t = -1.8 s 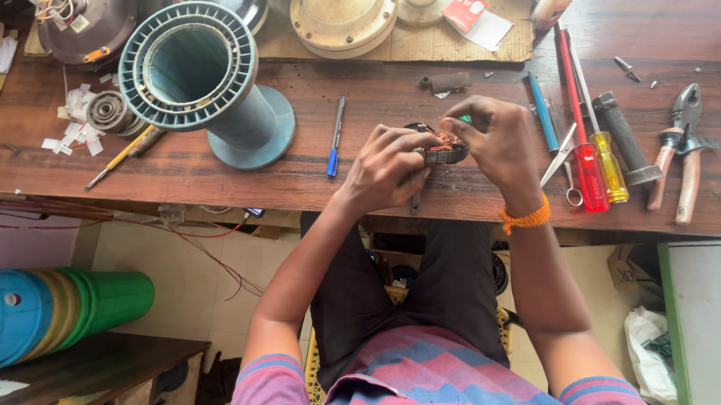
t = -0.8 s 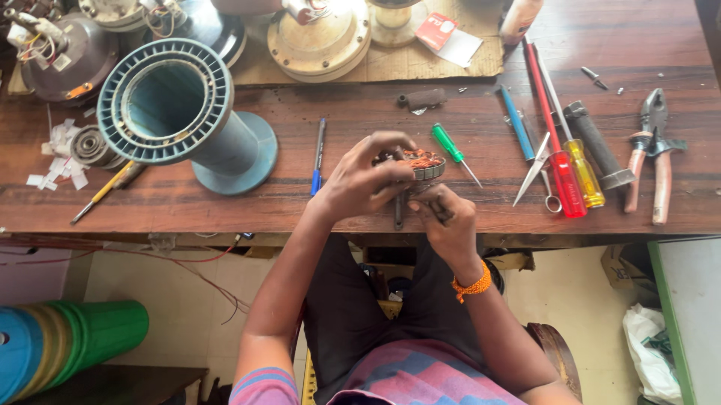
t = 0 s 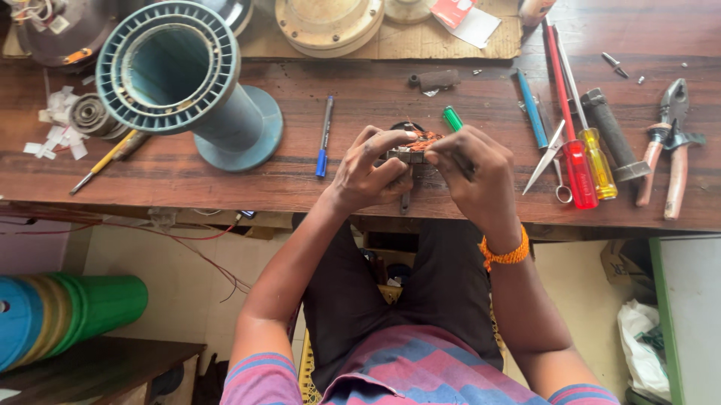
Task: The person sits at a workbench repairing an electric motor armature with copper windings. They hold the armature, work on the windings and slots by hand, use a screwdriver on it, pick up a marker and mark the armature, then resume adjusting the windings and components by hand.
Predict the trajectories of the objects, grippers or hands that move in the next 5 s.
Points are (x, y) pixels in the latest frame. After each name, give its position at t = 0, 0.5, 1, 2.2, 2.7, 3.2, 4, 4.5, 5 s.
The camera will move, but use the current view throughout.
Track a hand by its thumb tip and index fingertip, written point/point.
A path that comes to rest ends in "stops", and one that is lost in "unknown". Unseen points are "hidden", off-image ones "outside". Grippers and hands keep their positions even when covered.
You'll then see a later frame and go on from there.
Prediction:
left hand: (413, 177)/(395, 171) (405, 172)/(395, 170) (415, 172)/(402, 151) (410, 175)/(423, 171) (417, 180)/(419, 182) (406, 173)/(397, 175) (423, 173)/(416, 154) (421, 173)/(421, 147) (415, 172)/(417, 152)
right hand: (430, 153)/(437, 150) (419, 121)/(420, 120) (443, 163)/(448, 155) (426, 185)/(429, 183) (428, 192)/(428, 183) (445, 180)/(446, 172) (444, 116)/(448, 111) (446, 173)/(448, 166) (425, 188)/(428, 190)

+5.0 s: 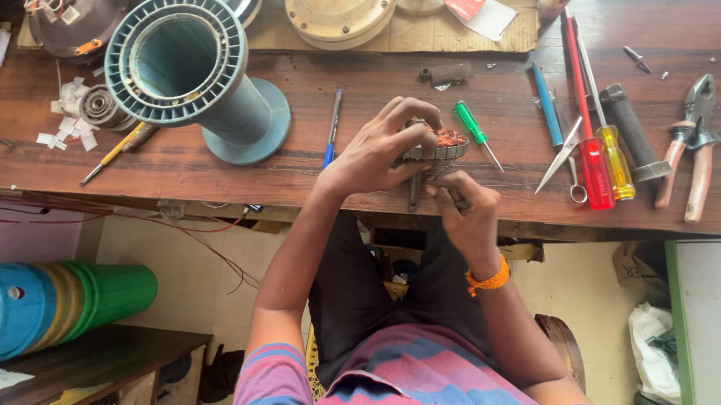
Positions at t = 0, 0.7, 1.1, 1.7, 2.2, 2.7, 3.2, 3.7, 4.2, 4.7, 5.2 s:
blue and grey marker pen: (333, 128) (333, 128) (333, 128) (333, 128) (333, 128) (333, 128) (333, 128) (333, 128) (331, 126) (420, 257) outside
blue marker cap: (328, 156) (328, 156) (328, 156) (328, 156) (328, 156) (328, 156) (328, 156) (328, 156) (324, 154) (386, 262) (368, 273)
left hand: (424, 168)/(427, 148) (418, 170)/(406, 167) (423, 172)/(417, 166) (423, 171)/(420, 154) (422, 173)/(416, 176) (420, 170)/(405, 170) (425, 175)/(427, 148) (424, 163)/(459, 133) (335, 144)/(317, 128) (390, 278)/(380, 266) (373, 264)/(382, 266)
right hand: (434, 185)/(437, 187) (444, 148)/(452, 145) (439, 117)/(440, 115) (445, 169)/(448, 164) (437, 189)/(443, 188) (426, 127)/(426, 121) (456, 165)/(458, 159) (431, 188)/(432, 185) (454, 209)/(448, 213) (386, 252)/(376, 227) outside

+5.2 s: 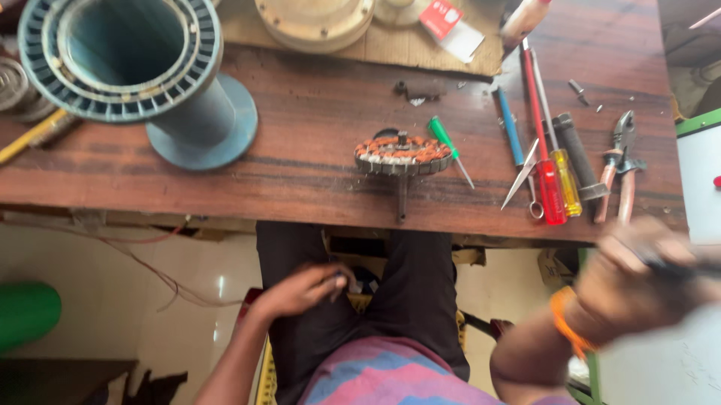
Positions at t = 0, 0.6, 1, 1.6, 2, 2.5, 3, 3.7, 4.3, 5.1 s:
blue and grey marker pen: (682, 268) (503, 175) (502, 174) (499, 173) (531, 202) (383, 276) (377, 274) (378, 286) (325, 133) (314, 139)
blue marker cap: (337, 288) (328, 262) (326, 259) (327, 259) (326, 257) (320, 273) (327, 280) (339, 293) (300, 150) (287, 156)
left hand: (343, 279)/(351, 280) (334, 265)/(337, 260) (331, 262)/(335, 254) (333, 263)/(336, 254) (332, 265)/(331, 252) (316, 257)/(325, 273) (326, 262)/(331, 277) (335, 270)/(351, 264) (312, 151)/(307, 130) (400, 186)/(428, 184)
right hand: outside/(707, 256) (445, 172)/(449, 162) (445, 170)/(448, 158) (441, 169)/(446, 158) (469, 197)/(479, 190) (360, 273)/(352, 266) (357, 275)/(352, 269) (348, 287)/(351, 278) (414, 179)/(416, 171) (421, 198)/(418, 189)

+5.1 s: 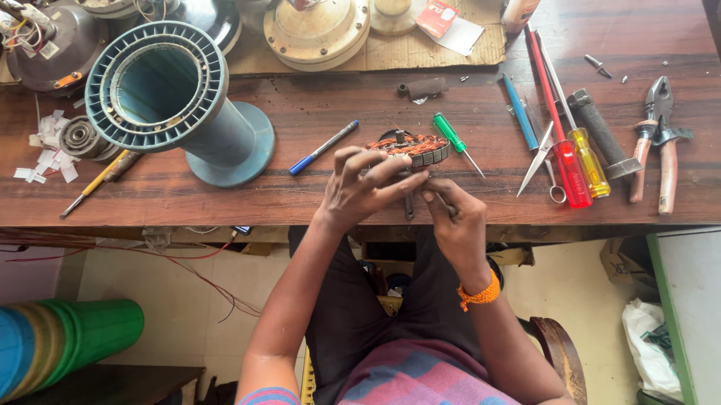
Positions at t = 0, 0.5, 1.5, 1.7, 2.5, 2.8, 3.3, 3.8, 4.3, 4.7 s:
left hand: (405, 182)/(428, 176) (412, 182)/(410, 179) (421, 175)/(430, 126) (410, 169)/(443, 142) (412, 174)/(400, 180) (411, 170)/(399, 175) (421, 173)/(420, 132) (408, 180)/(411, 177) (402, 171)/(391, 173) (415, 173)/(411, 140)
right hand: (426, 192)/(423, 184) (443, 186)/(441, 181) (446, 164)/(447, 157) (439, 176)/(439, 167) (431, 161)/(438, 154) (410, 130)/(412, 125) (443, 167)/(445, 162) (424, 190)/(427, 187) (408, 136)/(410, 130) (442, 145)/(443, 138)

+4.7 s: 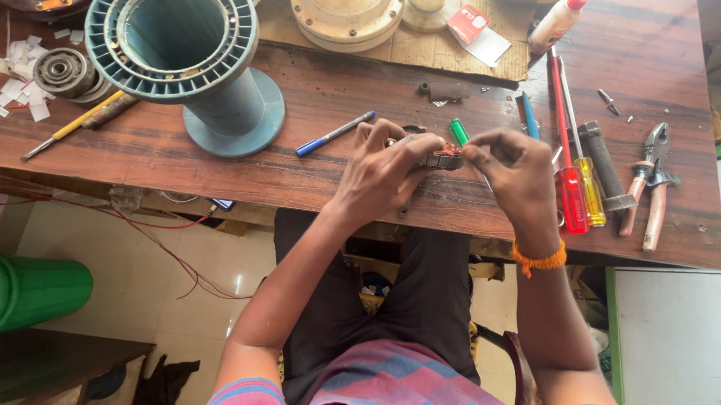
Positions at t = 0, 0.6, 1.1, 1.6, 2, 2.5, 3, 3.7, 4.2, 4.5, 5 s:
left hand: (430, 175)/(437, 140) (430, 186)/(449, 181) (419, 174)/(410, 173) (434, 177)/(430, 159) (432, 177)/(438, 148) (428, 176)/(441, 152) (421, 183)/(427, 180) (422, 170)/(408, 173) (434, 174)/(440, 141) (432, 173)/(440, 146) (421, 182)/(427, 182)
right hand: (463, 151)/(465, 144) (436, 189)/(441, 188) (445, 154)/(450, 149) (446, 131)/(448, 125) (455, 175)/(458, 167) (419, 195)/(424, 190) (422, 202)/(426, 200) (435, 130)/(436, 124) (458, 154)/(460, 147) (454, 175)/(456, 170) (426, 192)/(434, 192)

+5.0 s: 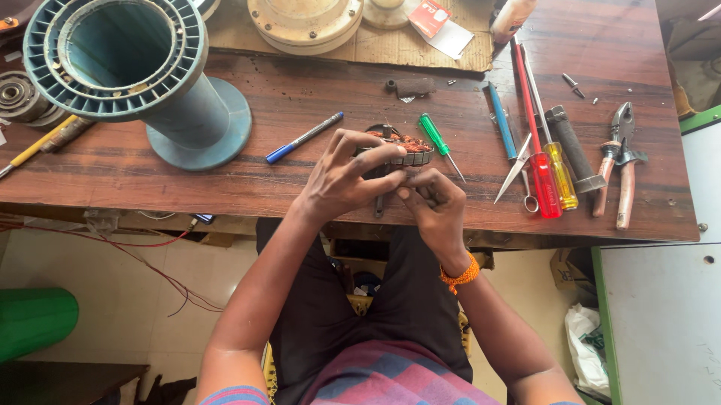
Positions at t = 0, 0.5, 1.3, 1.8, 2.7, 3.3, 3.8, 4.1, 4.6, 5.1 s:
left hand: (392, 179)/(397, 179) (389, 171)/(371, 172) (401, 172)/(403, 138) (394, 174)/(408, 165) (388, 169)/(379, 168) (394, 170)/(386, 169) (401, 176)/(401, 141) (396, 174)/(404, 145) (391, 180)/(385, 177) (388, 171)/(377, 175)
right hand: (399, 189)/(407, 188) (403, 154)/(407, 149) (429, 154)/(432, 150) (405, 183)/(405, 182) (396, 135)/(396, 127) (392, 126)/(392, 123) (436, 148)/(438, 140) (416, 179)/(417, 172) (399, 196)/(405, 196) (400, 136)/(404, 132)

